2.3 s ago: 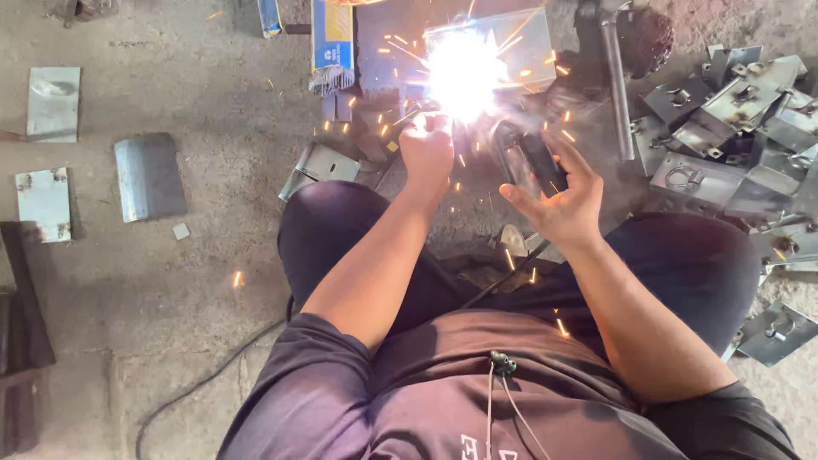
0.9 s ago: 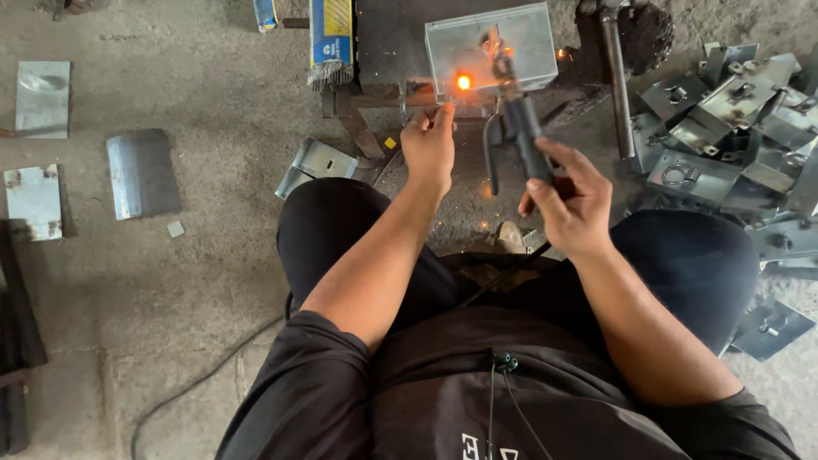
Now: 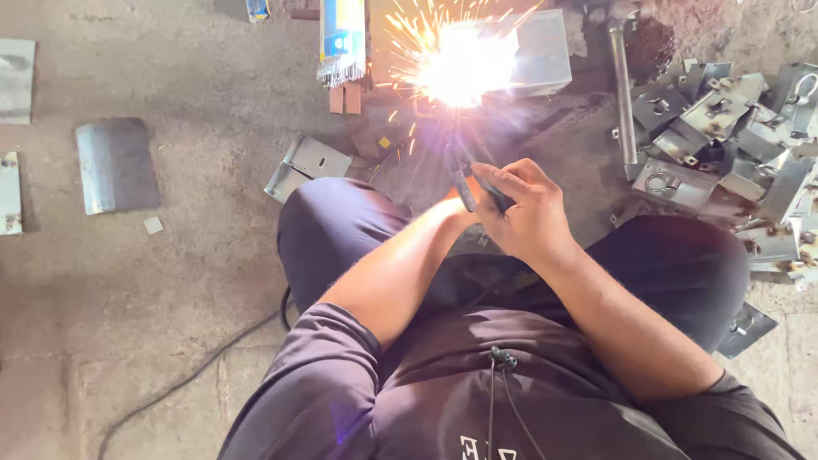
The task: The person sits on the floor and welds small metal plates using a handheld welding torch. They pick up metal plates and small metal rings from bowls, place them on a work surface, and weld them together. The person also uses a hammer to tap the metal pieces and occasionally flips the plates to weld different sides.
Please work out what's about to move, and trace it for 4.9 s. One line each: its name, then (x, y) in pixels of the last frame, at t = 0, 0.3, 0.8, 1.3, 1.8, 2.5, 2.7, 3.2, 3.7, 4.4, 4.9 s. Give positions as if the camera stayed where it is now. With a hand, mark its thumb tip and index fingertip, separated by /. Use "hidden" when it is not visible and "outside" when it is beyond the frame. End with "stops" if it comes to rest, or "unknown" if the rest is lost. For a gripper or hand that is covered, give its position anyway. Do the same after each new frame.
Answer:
black welding electrode holder: (476, 172) (472, 156) (472, 160) (485, 154) (732, 135) (714, 138) (699, 141) (674, 141) (663, 131) (638, 137) (561, 139)
folded metal plate with weld marks: (511, 56) (511, 56) (511, 56) (511, 54) (510, 53) (525, 23) (492, 48) (503, 48) (496, 57) (482, 47) (482, 47)
small metal tab with hole: hidden hidden hidden hidden hidden (565, 60) outside outside (531, 7) outside outside
small metal tab with hole: hidden hidden hidden hidden hidden hidden hidden hidden hidden (478, 113) (437, 92)
left hand: (518, 171)/(528, 152) (518, 203)/(530, 186) (519, 197)/(530, 181) (520, 205)/(524, 188) (565, 125)/(589, 72) outside outside/(428, 64) (482, 111)/(446, 20) (456, 94)/(437, 24) (475, 123)/(473, 117) (430, 98)/(435, 109)
right hand: (483, 196)/(478, 165) (483, 190)/(480, 161) (488, 187)/(480, 158) (510, 176)/(508, 147) (743, 158)/(717, 143) (730, 165)/(707, 144) (718, 167)/(696, 146) (697, 159)/(670, 146) (682, 151)/(659, 139) (659, 155)/(639, 139) (550, 190)/(585, 125)

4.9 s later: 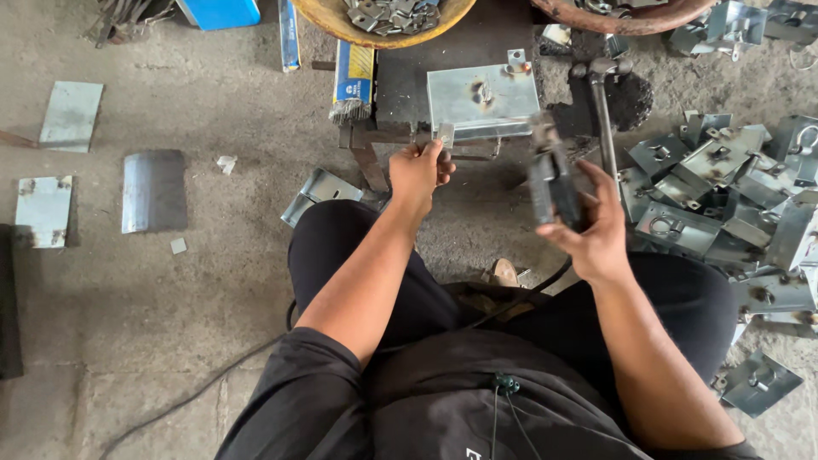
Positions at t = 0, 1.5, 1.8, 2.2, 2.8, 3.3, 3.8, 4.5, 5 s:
black welding electrode holder: (553, 179) (506, 181) (505, 174) (499, 172) (513, 147) (456, 171) (432, 178) (424, 169) (427, 176)
left hand: (437, 140)/(442, 150) (445, 152)/(445, 145) (444, 153)/(443, 151) (440, 145)/(437, 156) (435, 131)/(438, 131) (438, 157)/(441, 174) (492, 225)/(495, 205) (496, 228)/(500, 205) (498, 224)/(504, 203)
right hand: (544, 224)/(576, 167) (480, 211)/(513, 161) (479, 210)/(514, 160) (477, 213)/(511, 161) (500, 198)/(532, 148) (478, 219)/(473, 181) (453, 213)/(445, 179) (458, 205)/(449, 172) (457, 206)/(447, 173)

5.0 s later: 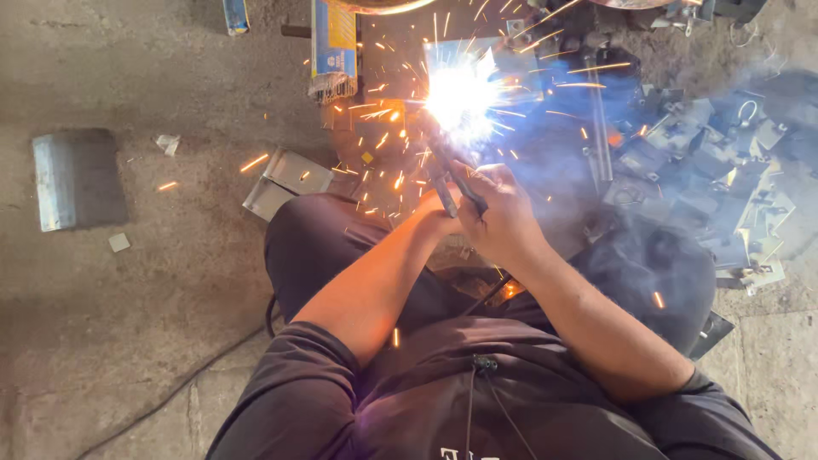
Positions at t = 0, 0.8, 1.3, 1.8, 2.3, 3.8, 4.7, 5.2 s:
black welding electrode holder: (451, 170) (464, 174) (743, 168) (726, 325) (674, 393) (771, 387) stops
folded metal plate with weld marks: (483, 74) (483, 74) (483, 74) (445, 81) (625, 136) hidden hidden hidden
left hand: (493, 213)/(499, 191) (496, 205)/(503, 187) (477, 145)/(478, 144) (414, 91)/(414, 100) (578, 113)/(563, 123) (517, 149)/(518, 142) (380, 149)/(372, 138) (303, 274)/(295, 272)
right hand: (467, 199)/(457, 164) (471, 197)/(461, 161) (745, 210)/(697, 170) (727, 335)/(708, 315) (680, 388)/(658, 394) (726, 282)/(728, 279) (591, 210)/(591, 202) (440, 214)/(440, 203)

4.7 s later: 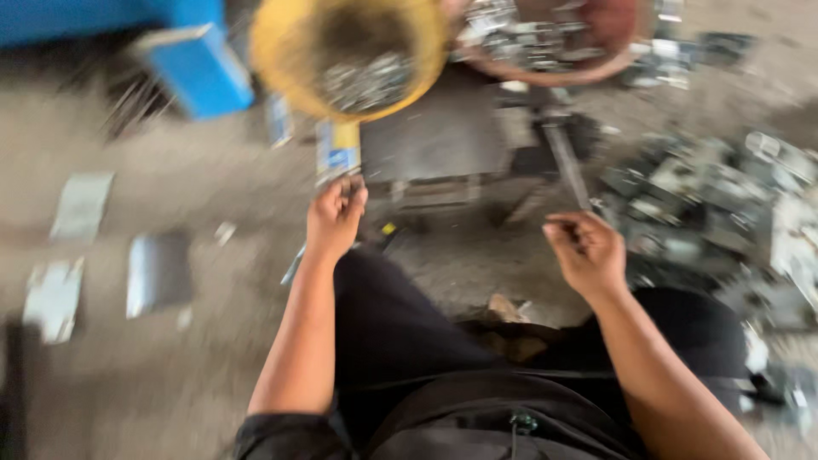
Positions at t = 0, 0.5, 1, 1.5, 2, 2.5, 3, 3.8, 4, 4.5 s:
folded metal plate with slot: (284, 261) (284, 261) (284, 261) (304, 260) (274, 222) (437, 208) (490, 178) (446, 192) stops
left hand: (363, 198)/(359, 190) (330, 319)/(324, 318) (371, 320)/(361, 313) (343, 297)/(339, 293) (229, 229)/(228, 228) (366, 195)/(366, 178) (463, 192)/(468, 186) (544, 122)/(543, 109) (587, 85)/(573, 65) (572, 94)/(543, 73)
right hand: (550, 227)/(550, 221) (409, 244)/(409, 235) (340, 276)/(336, 262) (352, 271)/(350, 259) (499, 233)/(496, 228) (599, 228)/(598, 225) (558, 231)/(556, 226) (532, 233)/(529, 230) (537, 230)/(534, 228) (543, 227)/(539, 225)

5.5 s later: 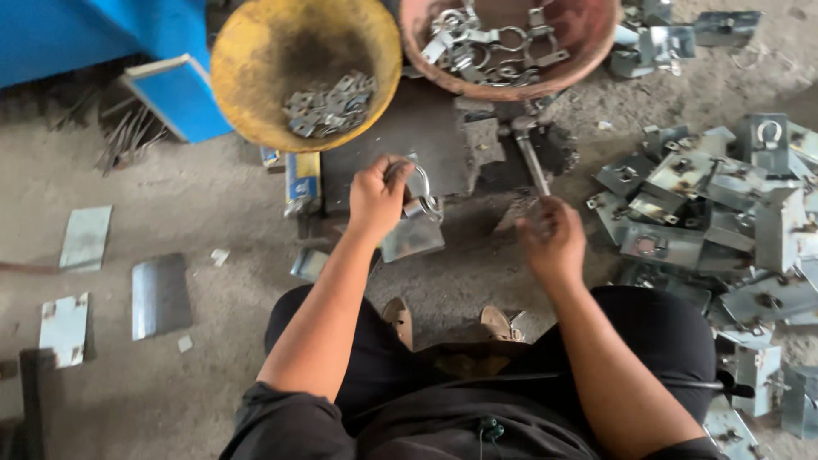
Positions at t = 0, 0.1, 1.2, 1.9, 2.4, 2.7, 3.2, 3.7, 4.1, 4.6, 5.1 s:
black welding electrode holder: (734, 386) (734, 386) (734, 386) (734, 386) (734, 386) (734, 386) (734, 386) (734, 386) (734, 386) (734, 386) (775, 313)
folded metal plate with slot: (409, 215) (409, 215) (409, 215) (409, 215) (409, 215) (409, 215) (408, 214) (397, 181) (417, 175) (423, 157) (423, 157)
metal-handled hammer: (533, 166) (537, 177) (694, 265) (623, 177) (447, 231) (553, 238) (457, 239) (533, 171) (546, 179) stops
metal ring with clip: (415, 189) (391, 189) (394, 184) (394, 180) (400, 184) (401, 194) (397, 199) (407, 182) (415, 169) (423, 149) (425, 151)
left hand: (411, 169)/(414, 173) (393, 166)/(393, 169) (395, 160)/(391, 160) (394, 160)/(395, 153) (401, 170)/(402, 160) (395, 173)/(386, 155) (392, 179)/(388, 166) (396, 218)/(393, 211) (419, 176)/(414, 161) (415, 148)/(415, 141) (416, 150)/(417, 143)
right hand: (517, 223)/(542, 201) (530, 222)/(552, 191) (673, 286)/(641, 261) (579, 292)/(573, 266) (482, 281)/(485, 281) (524, 291)/(522, 273) (484, 271)/(491, 266) (553, 209)/(557, 182) (563, 209)/(575, 186) (737, 312)/(770, 319) (771, 295)/(758, 284)

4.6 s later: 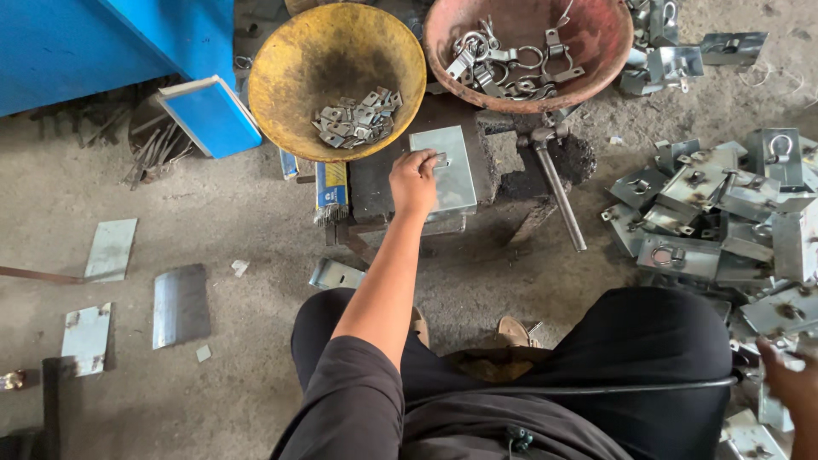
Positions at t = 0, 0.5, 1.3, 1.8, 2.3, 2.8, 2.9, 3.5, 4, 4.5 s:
black welding electrode holder: (746, 368) (778, 322) (510, 187) (483, 185) (479, 194) (480, 194) (487, 190) (480, 191) (479, 190) (481, 199)
right hand: (743, 325)/(776, 334) (776, 308)/(762, 298) (494, 206)/(509, 184) (467, 220)/(492, 190) (463, 223)/(486, 192) (462, 223)/(485, 192) (465, 220)/(490, 191) (459, 228)/(488, 192) stops

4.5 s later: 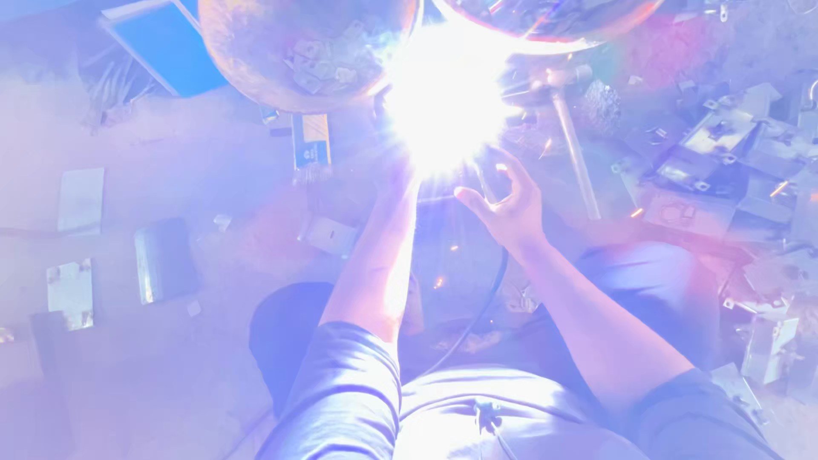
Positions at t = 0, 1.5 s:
black welding electrode holder: (483, 172) (492, 158)

